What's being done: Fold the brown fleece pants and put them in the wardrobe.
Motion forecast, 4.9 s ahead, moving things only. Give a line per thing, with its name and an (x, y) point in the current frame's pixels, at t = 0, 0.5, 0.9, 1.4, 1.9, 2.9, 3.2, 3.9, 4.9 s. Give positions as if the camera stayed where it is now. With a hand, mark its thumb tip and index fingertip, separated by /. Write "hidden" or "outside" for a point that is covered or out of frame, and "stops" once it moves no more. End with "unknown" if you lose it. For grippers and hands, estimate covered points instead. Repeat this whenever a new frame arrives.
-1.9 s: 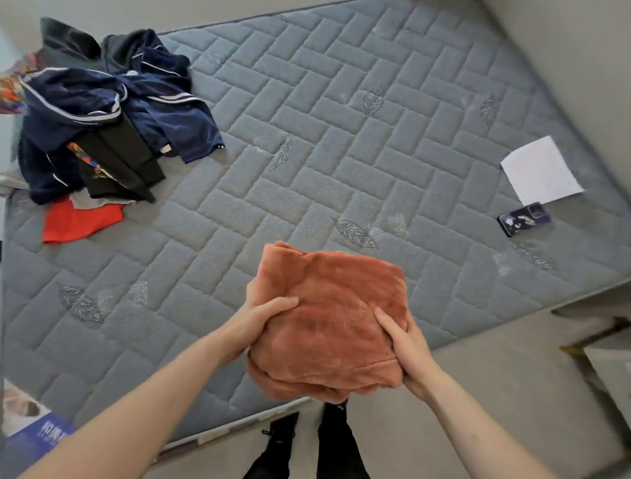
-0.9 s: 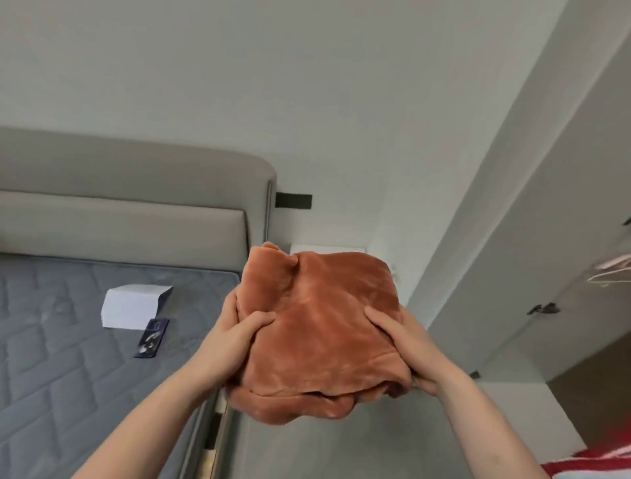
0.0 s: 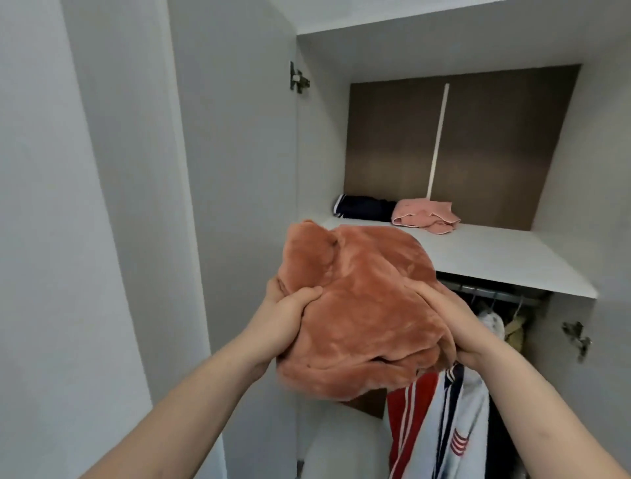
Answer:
brown fleece pants: (363, 308) (448, 230) (476, 217) (502, 218) (503, 214) (500, 209) (502, 208) (500, 207) hidden
left hand: (316, 289)/(299, 279) (410, 205)/(406, 211) (456, 198)/(454, 200) (467, 205)/(464, 217) (451, 220)/(437, 210) (428, 226)/(412, 218) (428, 226)/(413, 219) (426, 244)/(414, 235) (178, 471)/(167, 435)
right hand: (395, 280)/(390, 277) (476, 214)/(472, 223) (498, 203)/(503, 216) (469, 238)/(493, 211) (483, 236)/(503, 212) (480, 223)/(500, 210) (480, 232)/(500, 207) (465, 248)/(472, 240) (232, 389)/(217, 375)

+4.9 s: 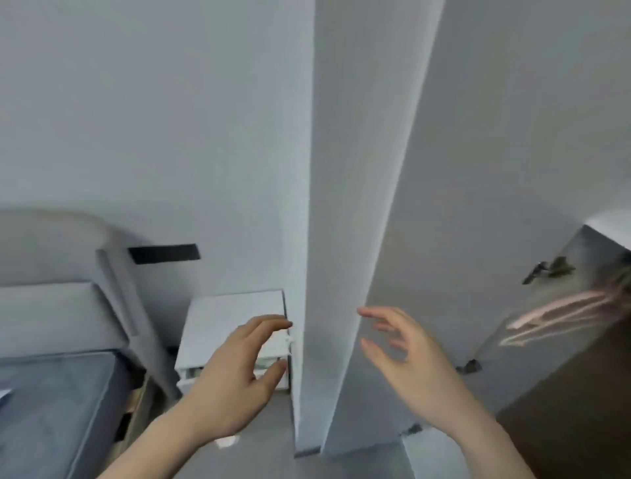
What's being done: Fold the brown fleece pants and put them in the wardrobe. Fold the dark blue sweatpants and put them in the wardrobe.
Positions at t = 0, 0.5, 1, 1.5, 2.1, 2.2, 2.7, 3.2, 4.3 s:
left hand: (277, 362)/(286, 327) outside unknown
right hand: (355, 342)/(349, 316) outside unknown

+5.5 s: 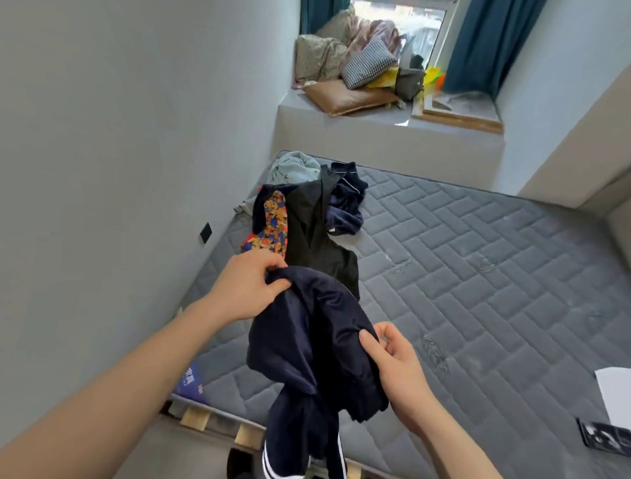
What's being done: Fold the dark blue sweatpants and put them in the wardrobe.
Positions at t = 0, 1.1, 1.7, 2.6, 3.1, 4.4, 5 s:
dark blue sweatpants with white stripes: (314, 346) (336, 359) (336, 333) (451, 177) (523, 76) (388, 372) (419, 371)
left hand: (290, 282)/(288, 278) (303, 346)/(311, 348) (359, 303)/(353, 301) (432, 23)/(443, 19) outside (366, 461)/(358, 454) (404, 443)/(399, 417)
right hand: (359, 331)/(368, 350) (432, 322)/(449, 319) (401, 346)/(404, 357) (603, 57)/(589, 70) outside outside/(417, 478) (459, 470)/(455, 452)

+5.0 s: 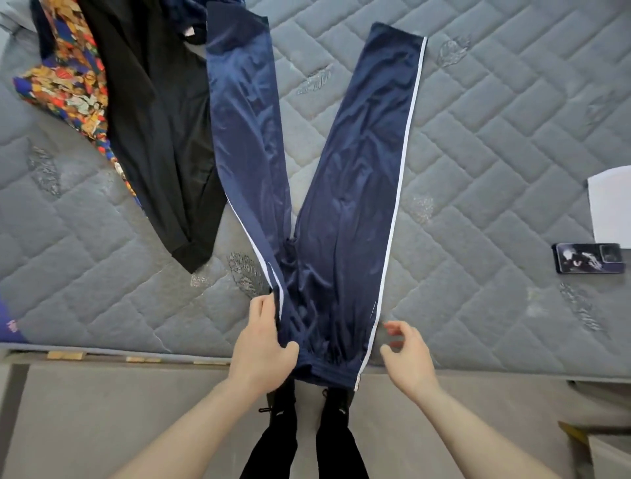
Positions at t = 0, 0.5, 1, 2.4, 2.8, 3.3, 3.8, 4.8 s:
dark blue sweatpants with white stripes: (320, 232) (345, 214) (343, 214) (350, 154) (348, 146) (358, 145) (359, 132) (360, 145)
left hand: (296, 342)/(289, 307) (374, 368)/(368, 321) (286, 240)/(281, 224) (309, 171)/(258, 144) stops
right hand: (387, 349)/(383, 328) (426, 343)/(421, 326) (367, 266)/(365, 253) (327, 151)/(330, 130) (329, 115)/(326, 114) (385, 119)/(398, 109) (390, 56)/(388, 62) (394, 132)/(397, 138)

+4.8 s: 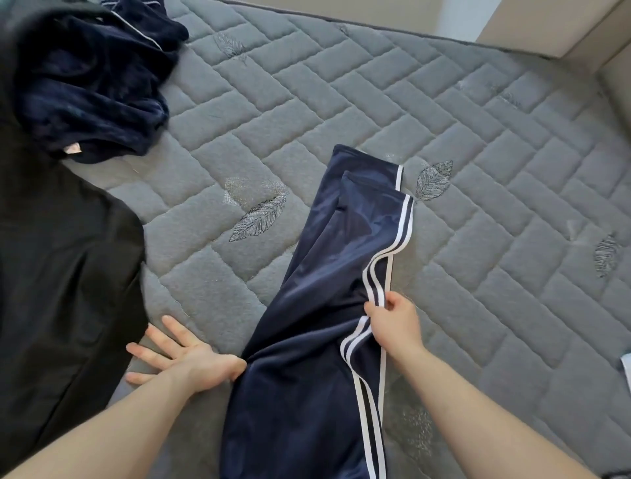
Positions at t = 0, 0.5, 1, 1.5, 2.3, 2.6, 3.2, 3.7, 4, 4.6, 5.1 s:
dark blue sweatpants with white stripes: (320, 326) (330, 324) (324, 309) (329, 300) (321, 365) (321, 412) (315, 449) outside outside outside (345, 424)
left hand: (241, 375)/(161, 324) (237, 376)/(163, 323) (237, 374)/(160, 324) (235, 374)/(161, 324) (237, 376)/(159, 324) (232, 413)/(177, 367) outside outside outside outside (323, 362)/(321, 376)
right hand: (369, 307)/(374, 315) (374, 248)/(406, 230) (351, 216)/(356, 222) (338, 246)/(357, 222) (356, 360)/(385, 336) (386, 429)/(392, 433) outside outside outside outside (413, 371)/(407, 388)

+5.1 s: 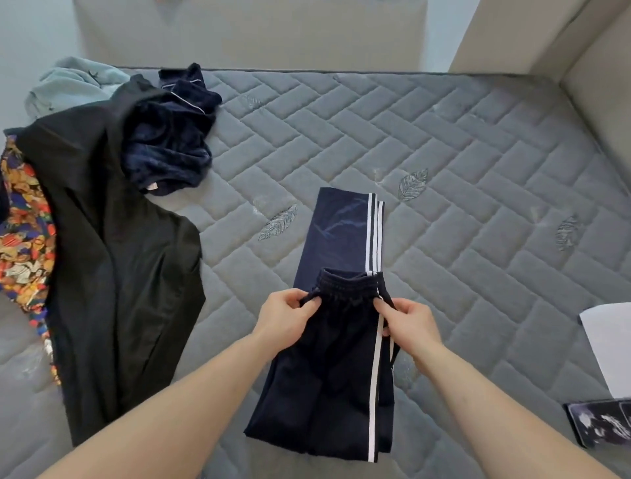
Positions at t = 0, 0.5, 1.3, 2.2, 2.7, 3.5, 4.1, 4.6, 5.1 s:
dark blue sweatpants with white stripes: (333, 331) (337, 280) (339, 286) (327, 413) (327, 382) (332, 371) (342, 416) stops
left hand: (318, 295)/(318, 304) (319, 192)/(316, 208) (288, 360)/(286, 359) outside (286, 339)/(279, 334) (311, 356)/(295, 354) (314, 414)/(294, 423) (311, 395)/(289, 387) (301, 407)/(289, 412)
right hand: (376, 299)/(374, 312) (378, 195)/(384, 210) (365, 374)/(369, 369) outside/(388, 478) (375, 349)/(376, 347) (358, 364)/(375, 350) (383, 381)/(410, 359) (379, 409)/(385, 399) (374, 425)/(383, 382)

